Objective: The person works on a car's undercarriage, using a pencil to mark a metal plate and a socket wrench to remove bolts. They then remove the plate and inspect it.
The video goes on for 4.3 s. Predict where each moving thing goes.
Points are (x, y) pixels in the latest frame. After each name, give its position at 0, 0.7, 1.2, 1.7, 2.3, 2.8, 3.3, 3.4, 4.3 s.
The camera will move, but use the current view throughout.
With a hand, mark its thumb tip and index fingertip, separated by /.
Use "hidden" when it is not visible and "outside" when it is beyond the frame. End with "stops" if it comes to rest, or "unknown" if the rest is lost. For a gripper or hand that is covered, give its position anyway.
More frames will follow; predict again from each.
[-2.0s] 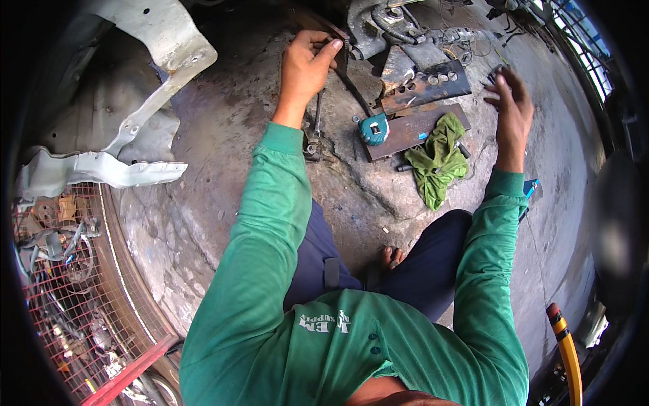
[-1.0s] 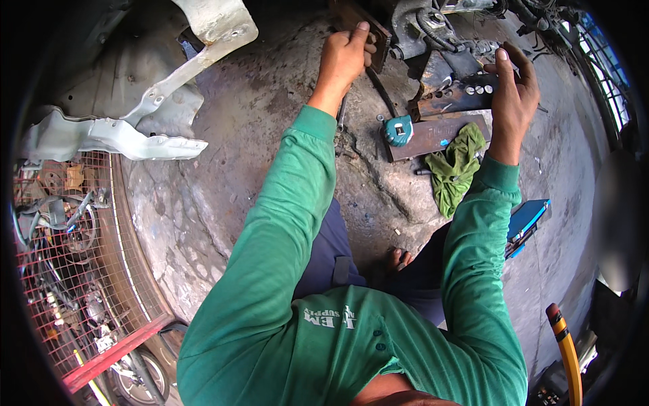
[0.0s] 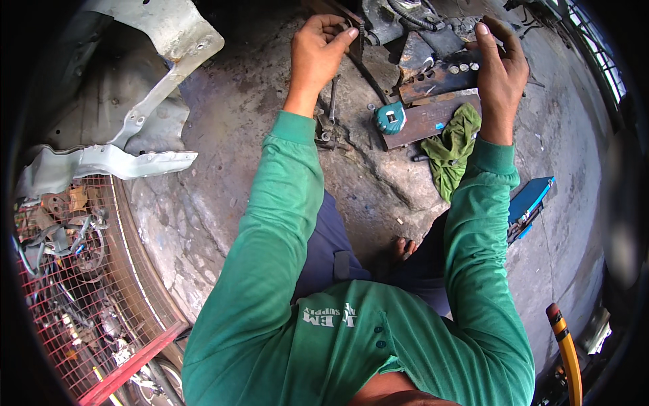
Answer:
chrome ratchet wrench: (482, 142) (482, 142) (482, 142) (482, 142) (482, 142) (482, 142) (482, 142) (482, 142) (487, 160)
left hand: (354, 26)/(343, 27) (354, 25)/(342, 32) (348, 17)/(344, 29) (343, 17)/(350, 34) (339, 19)/(343, 37) (341, 16)/(337, 42) (327, 15)/(334, 33) (336, 21)/(326, 33) (325, 16)/(327, 30)
right hand: (480, 27)/(485, 19) (479, 28)/(483, 20) (481, 28)/(484, 20) (480, 27)/(482, 22) (479, 25)/(483, 21) (477, 25)/(480, 22) (529, 56)/(514, 46) (521, 92)/(513, 88) (486, 148)/(484, 151)

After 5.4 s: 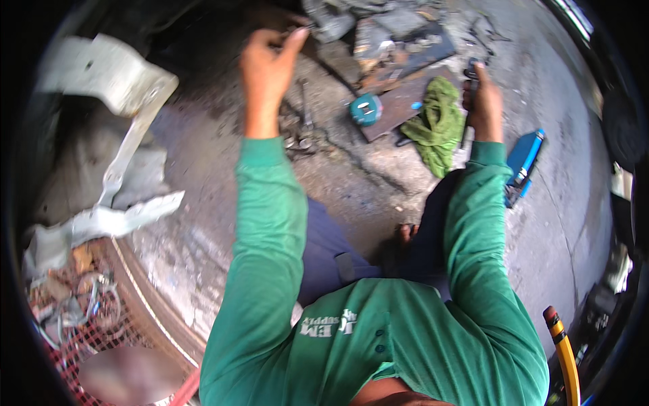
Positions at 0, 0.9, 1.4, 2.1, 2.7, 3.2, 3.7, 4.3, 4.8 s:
chrome ratchet wrench: (469, 101) (493, 85) (489, 80) (482, 94) (477, 95) (478, 96) (484, 91) (494, 102) (496, 98)
long black socket: (404, 142) (404, 142) (404, 142) (404, 142) (404, 142) (404, 142) (404, 142) (404, 142) (393, 131)
left hand: (304, 33)/(282, 45) (263, 29)/(260, 42) (247, 28)/(263, 40) (292, 29)/(289, 40) (285, 22)/(296, 45) (268, 35)/(286, 48) (321, 96)/(319, 101) (419, 123)/(415, 113) (402, 143)/(400, 139)
right hand: (478, 64)/(466, 78) (468, 53)/(453, 67) (469, 54)/(458, 65) (487, 63)/(474, 70) (487, 62)/(474, 70) (492, 65)/(475, 69) (476, 70)/(471, 83) (466, 82)/(464, 96) (470, 81)/(470, 94)

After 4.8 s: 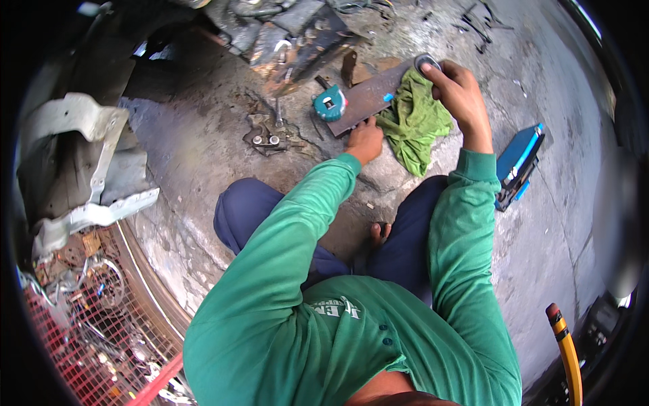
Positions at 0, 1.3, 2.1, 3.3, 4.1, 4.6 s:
chrome ratchet wrench: (436, 81) (289, 104) (216, 90) (215, 80) (199, 81) (191, 80)
long black socket: (363, 126) (253, 98) (197, 56) (206, 52) (202, 60) (188, 55)
left hand: (375, 138)/(374, 134) (258, 80)/(264, 88) (201, 60)/(199, 56) (228, 71)/(237, 77) (206, 66)/(201, 67) (179, 68)/(191, 73)
right hand: (423, 66)/(429, 81) (266, 110)/(286, 110) (233, 107)/(237, 84) (265, 30)/(269, 4) (256, 40)/(274, 18) (259, 27)/(279, 9)

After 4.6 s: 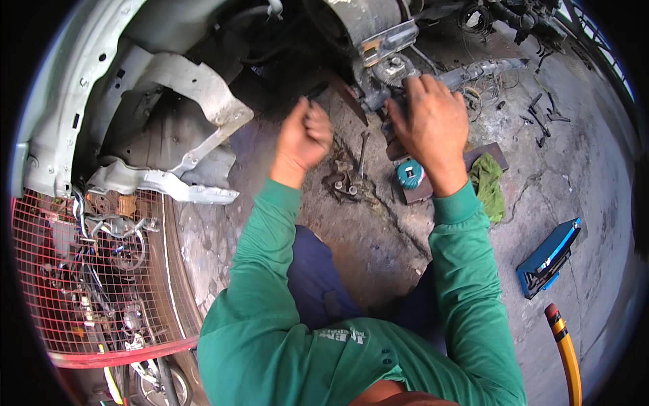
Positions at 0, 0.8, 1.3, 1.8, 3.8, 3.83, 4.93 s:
chrome ratchet wrench: (310, 114) (324, 129) (318, 123) (321, 125) (300, 113) (298, 112) (323, 135)
left hand: (302, 99)/(313, 108) (311, 100)/(313, 105) (315, 106)/(311, 101) (316, 103)/(311, 100) (311, 109)/(304, 102) (307, 108)/(301, 98) (311, 102)/(316, 107)
right hand: (394, 100)/(412, 91) (392, 103)/(410, 93) (391, 102)/(411, 89) (390, 103)/(408, 93) (390, 105)/(409, 92) (390, 105)/(409, 92) (345, 152)/(365, 143)

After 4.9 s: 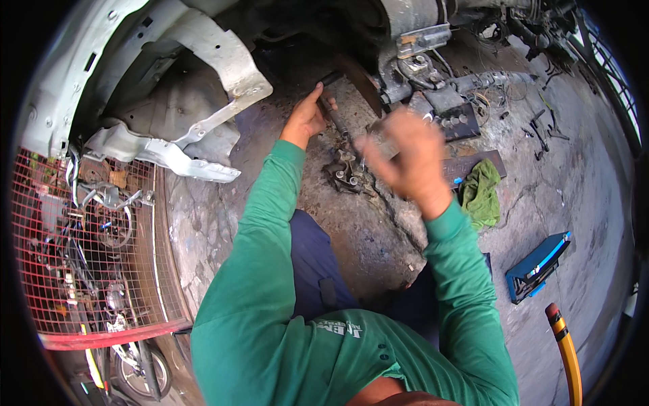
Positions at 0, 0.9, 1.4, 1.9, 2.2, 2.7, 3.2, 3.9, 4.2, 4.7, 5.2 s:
rusty rectangular metal plate with holes: (363, 86) (374, 78) (370, 81) (348, 74) (348, 74) (348, 74) (348, 74) (351, 76) (332, 92) (315, 115) (346, 154)
chrome ratchet wrench: (335, 120) (330, 103) (336, 135) (322, 147) (312, 150) (331, 183) (418, 183) (452, 185) (464, 196) stops
long black socket: (331, 78) (337, 78) (328, 99) (338, 120) (331, 130) (346, 183) (430, 209) (436, 209) (443, 187) stops
small dark nut: hidden hidden (344, 89) (357, 121) hidden hidden hidden hidden hidden hidden hidden
left hand: (327, 85)/(331, 91) (327, 81)/(334, 91) (326, 106)/(327, 105) (337, 114)/(335, 117) (332, 121)/(331, 125) (358, 162)/(358, 161) (342, 79)/(337, 76) (373, 63)/(370, 61) (347, 80)/(344, 76) (333, 122)/(311, 97) (327, 125)/(339, 129)
right hand: (369, 135)/(389, 129) (381, 107)/(377, 111) (381, 107)/(380, 109) (368, 114)/(369, 117) (363, 136)/(358, 146) (382, 146)/(394, 149) (404, 183)/(417, 180) (434, 183)/(445, 173) (390, 172)/(400, 160) (339, 86)/(334, 88) (380, 133)/(369, 127)

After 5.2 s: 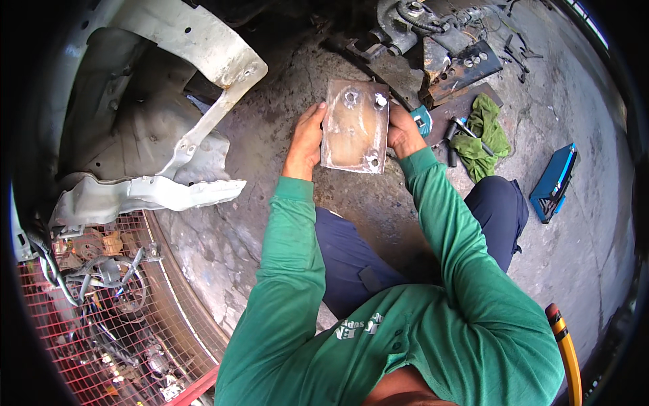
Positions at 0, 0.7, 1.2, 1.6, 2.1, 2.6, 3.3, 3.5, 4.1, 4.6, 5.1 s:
rusty rectangular metal plate with holes: (355, 126) (359, 124) (344, 123) (325, 120) (325, 124) (357, 153) (425, 154) (374, 145) (310, 134) (335, 136) (341, 131)
yellow pencil: (568, 353) (568, 353) (568, 353) (568, 353) (568, 353) (568, 353) (568, 353) (568, 353) (588, 267) (412, 247) (459, 263)
long steel bolt: (380, 100) (396, 99) (394, 103) (388, 116) (380, 115) (386, 106) stops
left hand: (322, 102)/(334, 103) (330, 103)/(337, 108) (314, 105)/(323, 110) (291, 106)/(301, 110) (296, 105)/(307, 106) (343, 119)/(349, 125) (383, 129)/(391, 154) (334, 113)/(347, 116) (262, 119)/(280, 115) (284, 107)/(302, 110) (289, 104)/(312, 102)
right hand: (376, 95)/(363, 93) (375, 96)/(382, 94) (377, 100)/(380, 89) (388, 109)/(391, 115) (384, 100)/(389, 102) (376, 131)/(374, 132) (433, 164)/(429, 153) (385, 203)/(379, 193) (587, 274)/(590, 233) (422, 254)/(424, 246) (464, 279)/(464, 269)

